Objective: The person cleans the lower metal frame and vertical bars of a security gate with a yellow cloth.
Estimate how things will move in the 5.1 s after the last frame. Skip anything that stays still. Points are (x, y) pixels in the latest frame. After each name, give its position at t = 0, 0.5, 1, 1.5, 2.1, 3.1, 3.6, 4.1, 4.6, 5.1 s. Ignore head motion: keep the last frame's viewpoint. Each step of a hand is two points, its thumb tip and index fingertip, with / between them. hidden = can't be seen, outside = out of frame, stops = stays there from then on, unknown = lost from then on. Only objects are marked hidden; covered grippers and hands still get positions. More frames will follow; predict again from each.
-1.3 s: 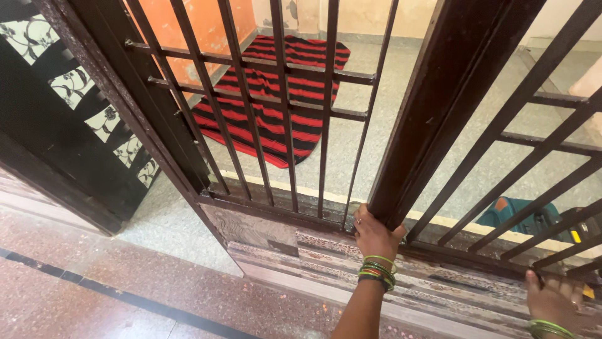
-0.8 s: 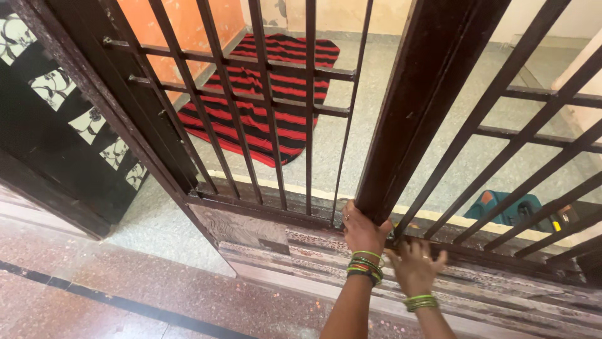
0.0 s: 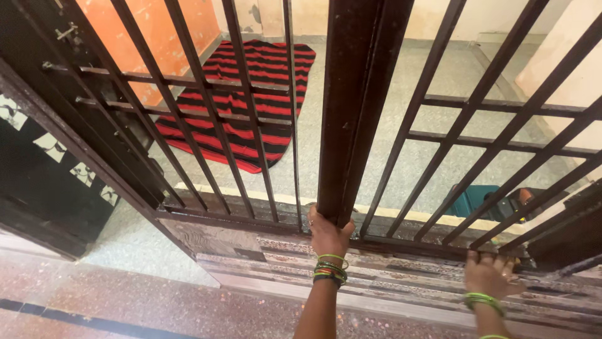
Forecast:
small yellow cleaning cloth: hidden (365, 248) (465, 256) (451, 253) (435, 251) (459, 252) (471, 253) (443, 249) (415, 245) (428, 254)
right hand: (468, 251)/(481, 263) (369, 252)/(373, 242) (467, 262)/(469, 262) (390, 245)/(385, 237) (437, 258)/(441, 249) (366, 245)/(368, 242) (469, 256)/(478, 241) (372, 242)/(374, 239) (419, 251)/(423, 247) (439, 259)/(436, 253)

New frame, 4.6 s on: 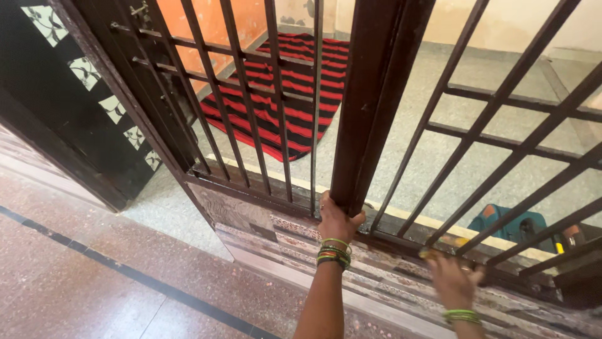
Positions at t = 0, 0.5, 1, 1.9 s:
small yellow cleaning cloth: (429, 254) (442, 266) (383, 216) (401, 204)
left hand: (364, 214)/(330, 191) (365, 216)/(330, 193) (365, 215)/(331, 191) (316, 184)/(303, 170)
right hand: (431, 260)/(437, 257) (453, 273)/(451, 267) (378, 224)/(383, 218) (394, 210)/(395, 214)

